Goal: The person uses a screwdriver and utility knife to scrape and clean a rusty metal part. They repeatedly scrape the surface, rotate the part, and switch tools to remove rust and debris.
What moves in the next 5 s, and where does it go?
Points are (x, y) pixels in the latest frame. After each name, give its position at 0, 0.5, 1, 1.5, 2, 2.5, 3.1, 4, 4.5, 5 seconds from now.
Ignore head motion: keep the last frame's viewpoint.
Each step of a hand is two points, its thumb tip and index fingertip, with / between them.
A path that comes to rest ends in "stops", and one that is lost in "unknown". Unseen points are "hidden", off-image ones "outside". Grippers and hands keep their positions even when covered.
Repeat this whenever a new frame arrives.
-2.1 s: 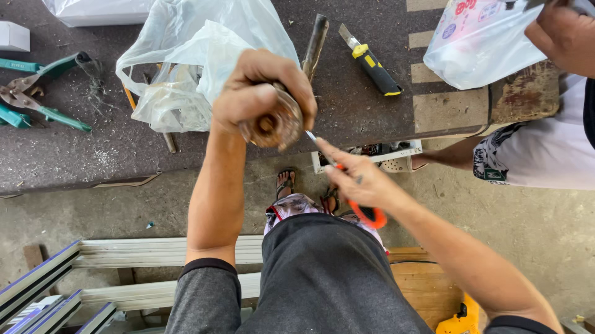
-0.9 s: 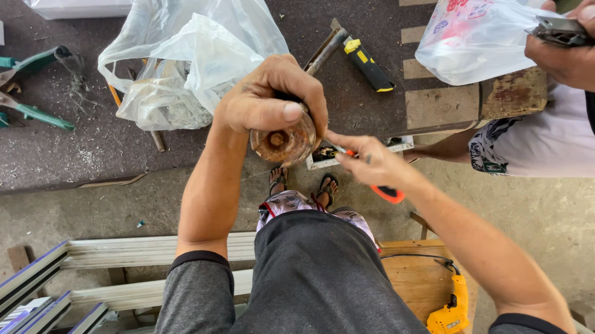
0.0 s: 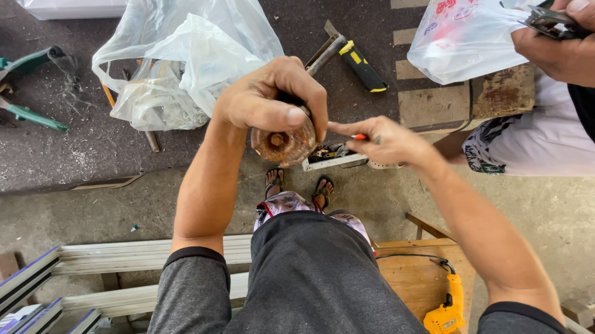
rusty metal caulking gun: (286, 132) (282, 128) (319, 112) (339, 99) (376, 64) (344, 56) (358, 29) (336, 82) (359, 62) (369, 61)
orange and black screwdriver: (360, 137) (360, 136) (362, 138) (363, 140) (332, 137) (341, 159) (339, 157) (352, 170) (330, 204) (343, 172)
left hand: (299, 121)/(319, 133) (293, 117)/(319, 129) (323, 89)/(349, 102) (351, 65)/(373, 88) (364, 20)/(386, 29) (338, 15)/(364, 20) (391, 39)/(389, 8) (350, 130)/(356, 57) (381, 101)/(364, 29) (394, 98)/(382, 21)
right hand: (344, 146)/(327, 126) (347, 144)/(330, 125) (353, 153)/(352, 143) (359, 146)/(341, 132) (339, 162)/(329, 129) (338, 165)/(324, 132) (337, 164)/(333, 132) (347, 171)/(343, 140) (324, 172)/(329, 138) (338, 158)/(354, 124)

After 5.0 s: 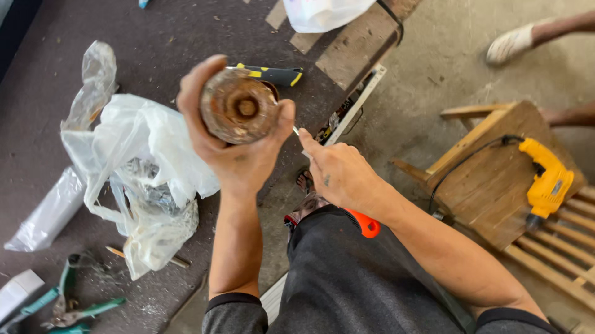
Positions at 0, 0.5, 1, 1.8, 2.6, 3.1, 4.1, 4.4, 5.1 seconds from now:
rusty metal caulking gun: (242, 105) (241, 114) (219, 87) (221, 75) (190, 61) (215, 61) (207, 98) (203, 107) (216, 91)
orange and black screwdriver: (325, 172) (291, 148) (292, 147) (285, 136) (287, 134) (289, 138) (276, 135) (290, 134) (296, 129)
left hand: (293, 106)/(217, 72) (261, 100)/(204, 87) (245, 74)/(197, 61) (205, 40)/(147, 11) (217, 49)/(159, 6) (239, 70)/(203, 15) (216, 123)/(192, 68) (214, 141)/(194, 85) (243, 121)/(231, 60)
right hand: (312, 165)/(301, 127) (294, 161)/(286, 118) (295, 163)/(287, 117) (279, 136)/(269, 110) (278, 123)/(264, 101) (279, 130)/(268, 108) (269, 133)/(257, 108) (278, 131)/(264, 107) (291, 128)/(275, 100)

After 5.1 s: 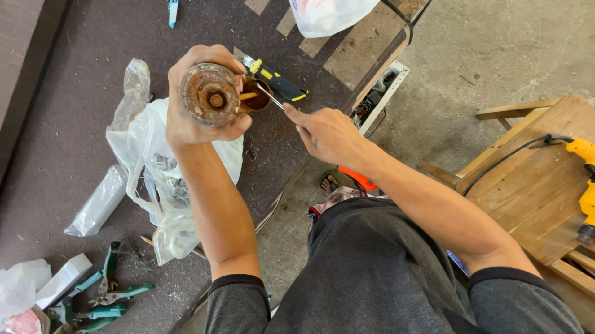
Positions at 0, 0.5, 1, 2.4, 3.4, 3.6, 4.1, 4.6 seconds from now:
rusty metal caulking gun: (223, 95) (237, 101) (218, 124) (249, 130) (357, 51) (434, 71) (508, 108) (490, 108)
orange and black screwdriver: (307, 130) (308, 132) (298, 109) (355, 72) (469, 194) outside outside outside
left hand: (248, 121)/(236, 66) (259, 136)/(259, 81) (227, 172)/(238, 126) (248, 172)/(284, 133) outside (349, 31)/(349, 36) (419, 90)/(432, 98) (408, 92)/(420, 102)
right hand: (301, 129)/(287, 103) (307, 132)/(292, 106) (307, 118)/(284, 102) (312, 96)/(287, 99) (437, 202)/(454, 185) outside outside (543, 154)/(549, 150)

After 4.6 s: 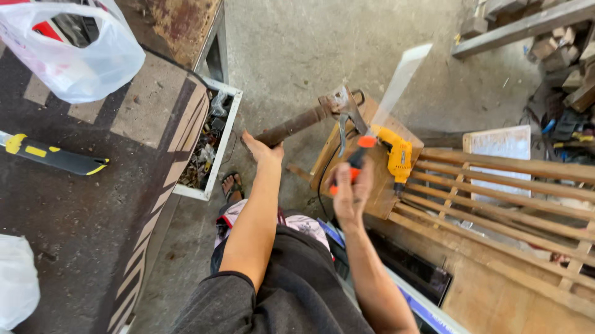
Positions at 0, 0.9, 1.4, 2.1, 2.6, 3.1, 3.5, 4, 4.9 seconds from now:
rusty metal caulking gun: (305, 122) (290, 115) (286, 113) (292, 118) (286, 139) (268, 158) (267, 141) (137, 165) (3, 191)
orange and black screwdriver: (368, 141) (305, 134) (454, 200) (320, 143) (390, 173) (326, 170) (306, 182) (294, 184) (258, 189)
left hand: (234, 123)/(253, 126) (221, 121)/(245, 116) (212, 121)/(237, 111) (217, 117)/(241, 111) (292, 154)/(277, 120) (280, 207)/(285, 157) (241, 258)/(268, 202) (116, 316)/(164, 228) (47, 203)/outside
right hand: (338, 159)/(342, 154) (290, 141)/(303, 146) (401, 194)/(415, 172) (315, 160)/(318, 162) (362, 186)/(368, 175) (319, 192)/(323, 178) (304, 206)/(307, 190) (298, 212)/(301, 185) (274, 210)/(265, 187)

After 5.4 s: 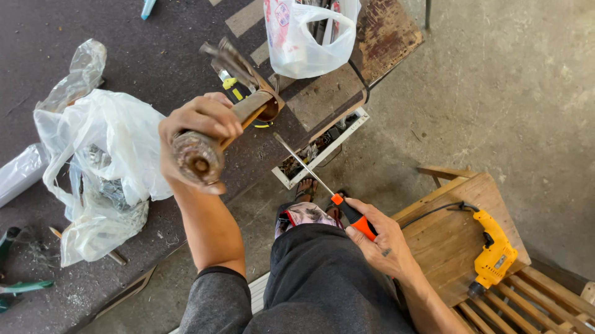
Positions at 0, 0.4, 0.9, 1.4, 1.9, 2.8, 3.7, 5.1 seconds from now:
rusty metal caulking gun: (237, 116) (241, 107) (233, 103) (242, 110) (255, 113) (247, 112) (241, 111) (223, 107)
orange and black screwdriver: (337, 199) (327, 170) (303, 179) (299, 185) (300, 181) (295, 181) stops
left hand: (221, 195)/(220, 133) (198, 167)/(214, 135) (195, 154)/(197, 109) (192, 142)/(206, 128) (233, 198)/(236, 142) (201, 148)/(214, 129) (190, 152)/(201, 127) (172, 134)/(185, 112)
right hand: (348, 230)/(350, 200) (343, 200)/(343, 173) (325, 198)/(312, 180) (317, 204)/(306, 187) (315, 206)/(305, 186) (310, 207)/(302, 185) (311, 208)/(303, 186) (306, 204)/(299, 183)

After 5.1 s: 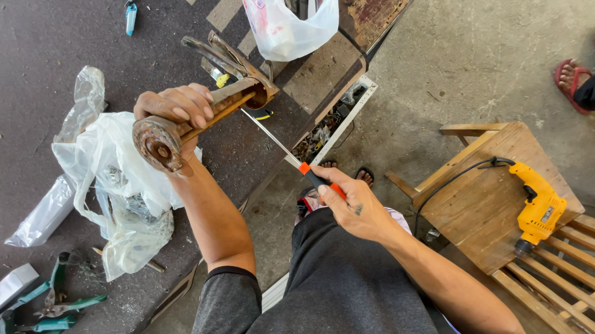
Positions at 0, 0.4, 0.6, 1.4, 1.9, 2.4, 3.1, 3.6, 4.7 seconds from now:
rusty metal caulking gun: (216, 106) (214, 108) (216, 107) (212, 108) (212, 111) (221, 106) (221, 111) (219, 111) (203, 112)
left hand: (172, 142)/(180, 118) (163, 138)/(173, 114) (183, 154)/(182, 116) (172, 153)/(171, 114) (167, 142)/(175, 115) (204, 157)/(180, 100) (211, 161)/(183, 109) (210, 159)/(183, 104) (170, 146)/(159, 103)
right hand: (321, 187)/(311, 168) (320, 182)/(311, 164) (324, 185)/(313, 165) (324, 174)/(312, 157) (331, 176)/(319, 158) (325, 185)/(311, 169) (316, 198)/(313, 169) (323, 190)/(316, 160) (321, 189)/(313, 158)

